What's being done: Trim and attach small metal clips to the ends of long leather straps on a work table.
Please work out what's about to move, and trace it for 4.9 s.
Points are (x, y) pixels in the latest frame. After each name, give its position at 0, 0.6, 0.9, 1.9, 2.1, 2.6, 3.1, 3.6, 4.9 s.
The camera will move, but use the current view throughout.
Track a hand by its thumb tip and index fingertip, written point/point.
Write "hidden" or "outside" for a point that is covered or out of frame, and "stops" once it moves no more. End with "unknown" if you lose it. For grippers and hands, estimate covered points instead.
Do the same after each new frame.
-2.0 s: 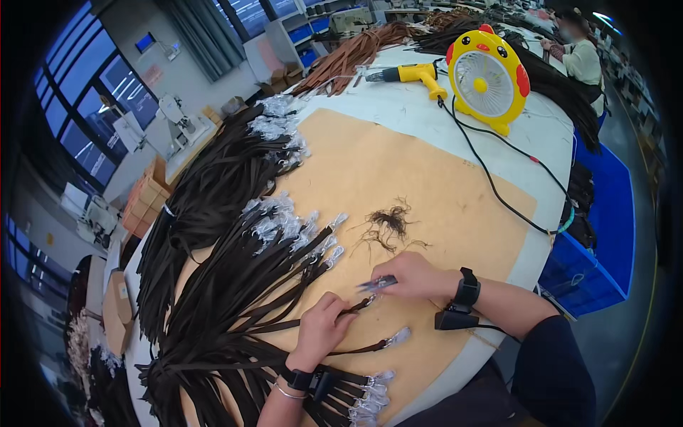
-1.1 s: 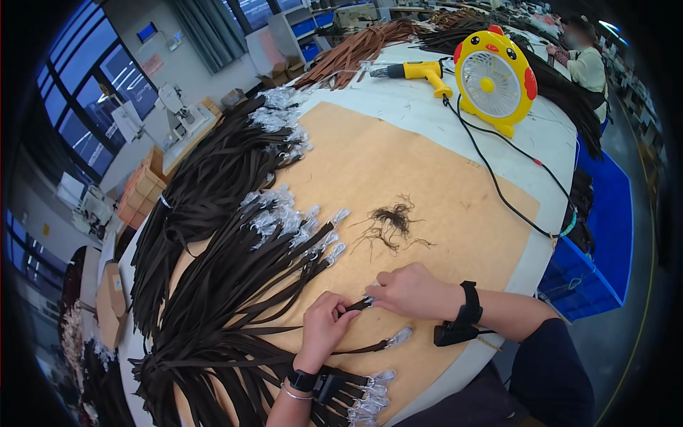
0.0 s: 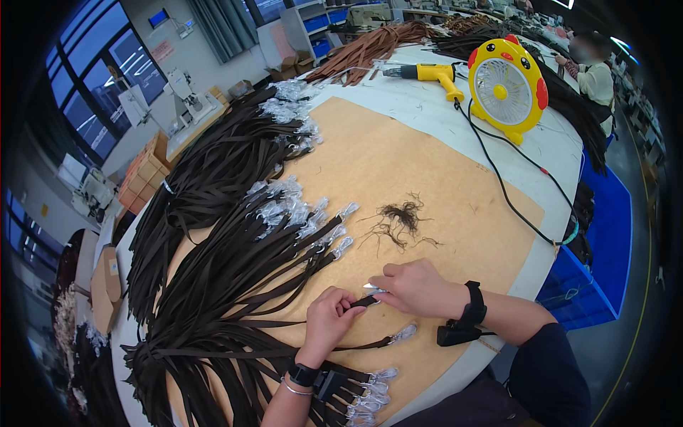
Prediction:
small metal thread snips: (376, 288) (395, 254) (383, 271) (394, 259) (379, 282) (379, 281) (380, 279) (377, 269) (375, 266)
dark leather strap with metal clip: (361, 303) (358, 289) (355, 291) (343, 288) (355, 294) (348, 292) (355, 289) (348, 281) (346, 280)
left hand: (362, 310)/(353, 301) (353, 294)/(356, 293) (350, 296)/(354, 295) (338, 289)/(346, 282) (348, 296)/(354, 292) (313, 279)/(311, 261) (349, 296)/(349, 293) (345, 317)/(354, 314) (340, 316)/(339, 299)
right hand: (380, 301)/(375, 285) (375, 265)/(386, 268) (371, 278)/(368, 267) (386, 261)/(383, 250) (373, 291)/(371, 284) (377, 289)/(376, 280) (369, 285)/(373, 286) (367, 276)/(371, 277) (368, 272)/(370, 272)

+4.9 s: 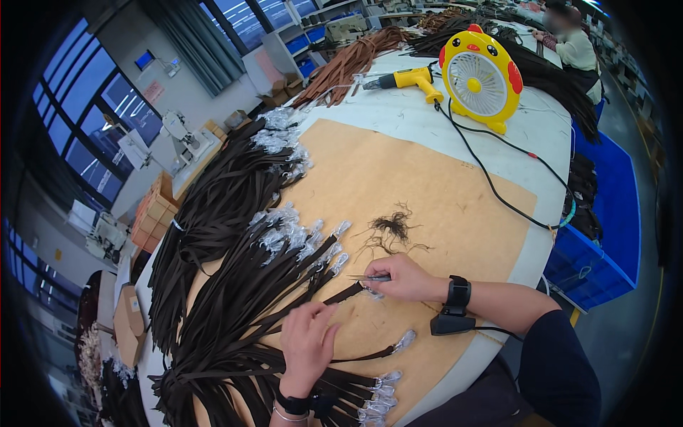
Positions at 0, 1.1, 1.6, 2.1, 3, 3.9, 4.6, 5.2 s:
small metal thread snips: (371, 278) (374, 319) (381, 319) (379, 312) (380, 314) (378, 315) (387, 304) (387, 290)
dark leather strap with metal clip: (346, 294) (352, 311) (361, 308) (365, 319) (368, 320) (366, 320) (362, 313) (356, 307)
left hand: (342, 328)/(339, 312) (348, 305)/(360, 293) (355, 312)/(358, 308) (361, 317)/(362, 315) (365, 316)/(363, 316) (362, 316)/(361, 314) (344, 296)/(347, 282) (329, 326)/(325, 307)
right hand: (365, 284)/(368, 283) (377, 308)/(366, 305) (386, 307)/(386, 302) (384, 318)/(379, 305) (384, 320)/(385, 309) (381, 320)/(388, 312) (391, 314)/(390, 301) (382, 303)/(388, 303)

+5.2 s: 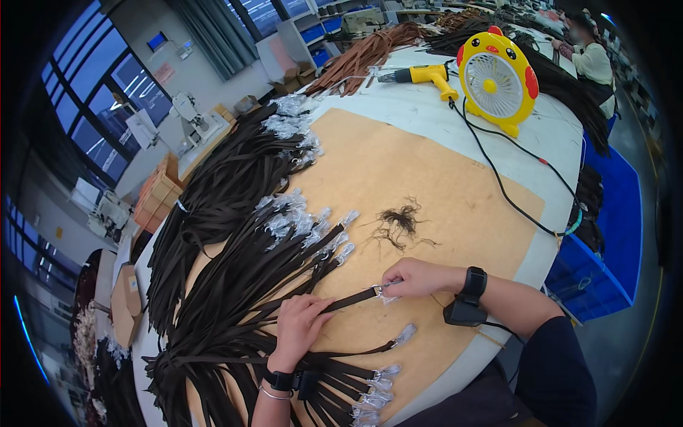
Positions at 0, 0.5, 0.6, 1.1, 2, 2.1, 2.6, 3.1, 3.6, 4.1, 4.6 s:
small metal thread snips: (391, 283) (392, 282) (391, 286) (394, 294) (396, 309) (382, 280) (379, 264) (388, 304) (381, 296) (379, 294) (379, 288)
dark leather strap with metal clip: (359, 298) (361, 296) (360, 299) (362, 308) (365, 336) (365, 336) (366, 334) (369, 316) (362, 309) stops
left hand: (329, 316)/(327, 296) (322, 292)/(324, 290) (325, 278)/(326, 275) (309, 304)/(305, 289) (339, 295)/(337, 269) (340, 302)/(339, 274) (353, 338)/(350, 326) (363, 324)/(364, 312) (354, 314)/(357, 307) (359, 308)/(358, 306) (349, 303)/(346, 300)
right hand: (384, 296)/(390, 296) (387, 293)/(393, 297) (386, 296)/(393, 298) (387, 306)/(395, 310) (388, 318)/(389, 319) (378, 295)/(383, 304) (376, 275)/(373, 281) (383, 324)/(377, 305) (377, 311)/(375, 303) (374, 312)/(379, 307) (373, 307)/(376, 306)

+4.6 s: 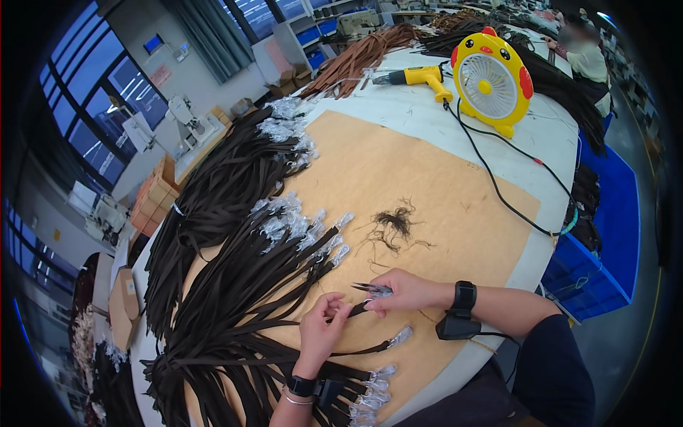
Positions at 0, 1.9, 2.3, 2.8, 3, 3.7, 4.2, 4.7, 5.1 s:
small metal thread snips: (374, 289) (383, 261) (364, 291) (377, 256) (375, 258) (369, 261) (354, 274) (341, 272) (338, 267)
dark leather strap with metal clip: (356, 310) (362, 353) (361, 346) stops
small bunch of dark straps with clips: hidden (305, 270) (301, 273) (298, 268) (280, 269) (312, 288) (312, 286) (301, 285) (298, 284)
left hand: (344, 305)/(341, 301) (360, 344)/(361, 336) (315, 293)/(308, 290) (294, 269)/(307, 265) (284, 270)/(298, 262) (316, 297)/(316, 281) (316, 288)/(314, 284) (297, 278)/(300, 278) (293, 278)/(297, 278)
right hand: (367, 308)/(371, 308) (380, 267)/(382, 266) (360, 297)/(357, 302) (374, 262)/(372, 275) (373, 264)/(372, 277) (370, 268)/(374, 265) (355, 280)/(357, 274) (341, 284)/(349, 275) (336, 276)/(346, 271)

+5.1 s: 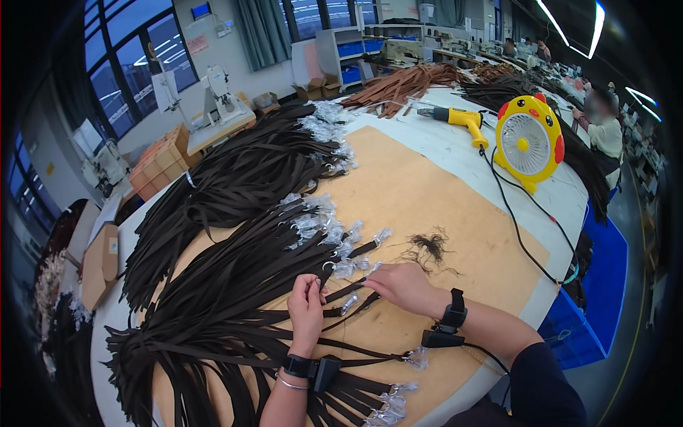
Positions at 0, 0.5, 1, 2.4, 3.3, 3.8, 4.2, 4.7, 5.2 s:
small metal thread snips: (369, 279) (364, 283) (376, 299) (388, 305) (386, 312) (385, 311) (383, 313) (380, 314) (391, 300)
dark leather strap with metal clip: (364, 304) (364, 304) (362, 311) (390, 309) stops
small bunch of dark straps with clips: (320, 288) (316, 287) (334, 293) (341, 288) stops
left hand: (317, 281)/(321, 282) (317, 281)/(317, 279) (341, 298)/(336, 294) (379, 319)/(371, 313) (373, 318)/(369, 317) (371, 321)/(366, 317) (370, 320)/(366, 319) (369, 320)/(366, 317) (367, 325)/(366, 320)
right hand: (367, 287)/(374, 284) (362, 290)/(373, 288) (377, 305)/(390, 300) (393, 314)/(396, 304) (392, 319)/(393, 310) (393, 317)/(391, 310) (391, 321)/(393, 313) (388, 321)/(384, 310) (387, 311)/(392, 301)

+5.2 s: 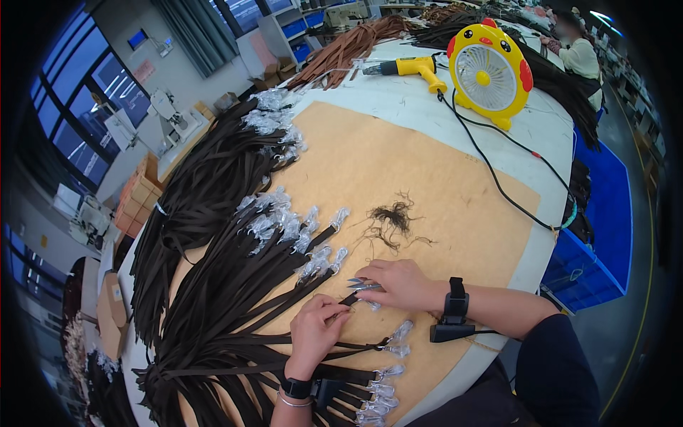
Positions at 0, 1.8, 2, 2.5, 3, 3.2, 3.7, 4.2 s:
small metal thread snips: (364, 284) (363, 306) (362, 306) (360, 300) (360, 303) stops
left hand: (345, 314)/(343, 310) (349, 306)/(349, 303) (349, 306)/(349, 303) (333, 305)/(333, 286) (344, 308)/(347, 304) stops
right hand: (362, 297)/(367, 284) (370, 310)/(377, 303) (374, 309)/(377, 303) (367, 303)/(374, 298) (367, 308)/(372, 300) stops

